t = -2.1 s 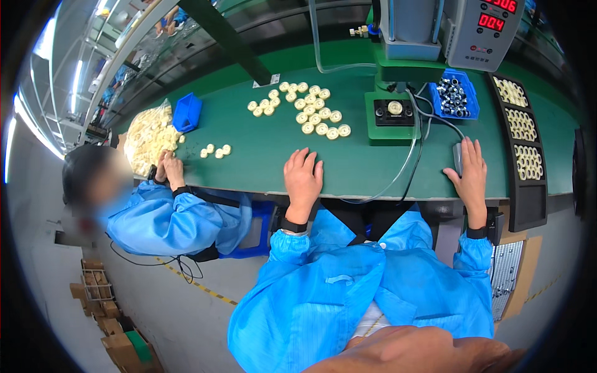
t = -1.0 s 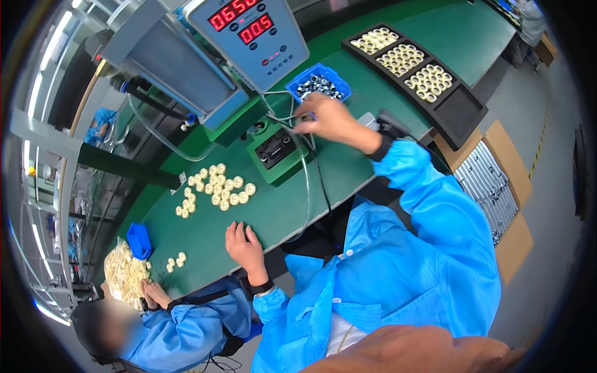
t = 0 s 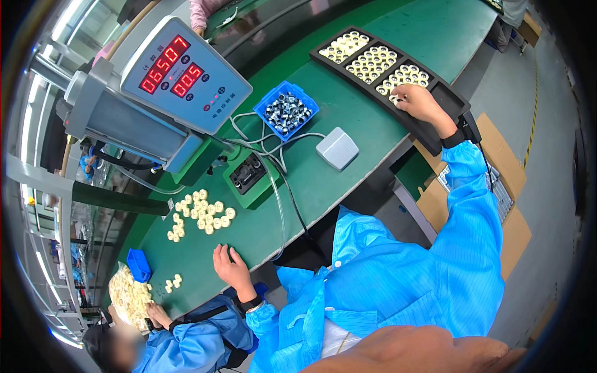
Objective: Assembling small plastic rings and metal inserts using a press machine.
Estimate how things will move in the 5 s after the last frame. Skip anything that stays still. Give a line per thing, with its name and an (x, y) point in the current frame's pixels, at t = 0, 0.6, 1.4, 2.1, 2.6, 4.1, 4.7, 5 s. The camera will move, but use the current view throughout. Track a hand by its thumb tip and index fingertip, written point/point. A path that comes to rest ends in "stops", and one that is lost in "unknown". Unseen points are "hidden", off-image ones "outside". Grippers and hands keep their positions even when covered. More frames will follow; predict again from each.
cream plastic ring: (394, 99) (396, 97) (422, 95) (439, 90) stops
left hand: (231, 250)/(225, 246) (231, 249)/(225, 245) (230, 249)/(225, 246) (232, 249)/(225, 245) (214, 238)/(203, 231) (233, 230)/(222, 226) (237, 233)/(226, 230) (237, 233)/(227, 232)
right hand: (399, 103)/(396, 93) (400, 93)/(397, 90) (424, 99)/(425, 91) (441, 89)/(444, 88) (408, 125)/(412, 115) (366, 137)/(362, 129) stops

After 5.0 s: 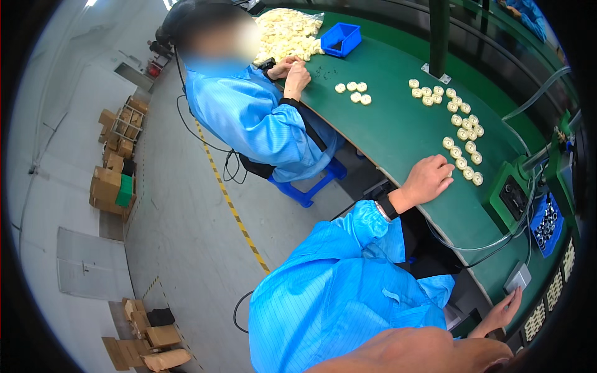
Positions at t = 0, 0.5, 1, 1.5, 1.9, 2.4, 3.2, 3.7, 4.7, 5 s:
cream plastic ring: (450, 173) (446, 172) (488, 186) (520, 196) stops
cream plastic ring: (448, 143) (448, 143) (448, 143) (448, 143) (448, 143) (446, 144) (443, 147) (436, 166) (438, 170) (438, 171)
small metal insert: hidden hidden hidden hidden hidden hidden hidden (548, 206) (546, 212) (535, 191)
left hand: (449, 181)/(451, 169) (443, 178)/(447, 167) (482, 192)/(491, 176) (512, 200)/(520, 190) (512, 201)/(520, 193) (451, 165)/(459, 149) (438, 151)/(444, 139) (433, 171)/(436, 155) (435, 175)/(439, 161) (435, 176)/(439, 162)
right hand: (514, 294)/(521, 288) (511, 297)/(515, 292) (511, 304)/(516, 299) (508, 309)/(514, 305) (524, 290)/(531, 286) (515, 296)/(523, 293) (522, 274)/(534, 269) (543, 217)/(544, 209) (541, 220)/(545, 208) (533, 192)/(534, 183)

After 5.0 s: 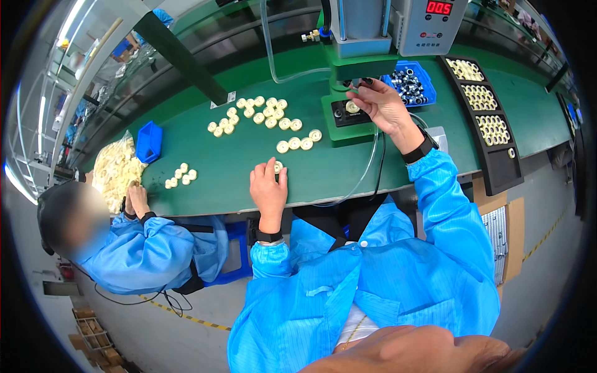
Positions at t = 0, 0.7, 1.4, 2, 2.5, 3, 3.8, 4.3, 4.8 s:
cream plastic ring: (353, 107) (353, 107) (353, 107) (353, 107) (372, 100) (501, 157) (507, 152) stops
cream plastic ring: (277, 167) (277, 167) (278, 168) (276, 167) (269, 167) (316, 117) (350, 104) stops
small metal insert: (354, 89) (352, 84) hidden hidden (373, 99) (501, 157) (507, 152) stops
small metal insert: hidden hidden hidden hidden hidden hidden hidden (404, 63) (365, 87)
left hand: (283, 170)/(274, 159) (283, 171)/(275, 160) (282, 171)/(273, 160) (282, 171)/(274, 160) (272, 172)/(264, 160) (315, 125)/(310, 111) (348, 111)/(346, 99) (351, 114)/(349, 105) (334, 137)/(326, 115)
right hand: (361, 88)/(356, 81) (372, 90)/(364, 70) (417, 154)/(427, 128) (401, 127)/(413, 100) (364, 108)/(368, 91) (500, 160)/(505, 152) (464, 113)/(467, 102) (407, 74)/(405, 72) (381, 79)/(374, 80)

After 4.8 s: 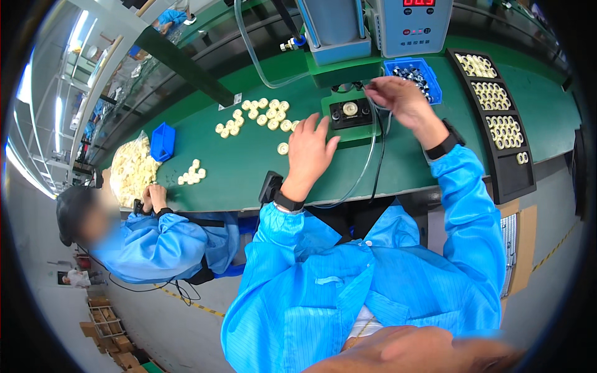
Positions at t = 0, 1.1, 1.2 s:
left hand: (335, 139)/(325, 117) (300, 172)/(294, 164) (300, 172)/(294, 164)
right hand: (382, 78)/(375, 79) (420, 128)/(422, 110) (427, 136)/(434, 116)

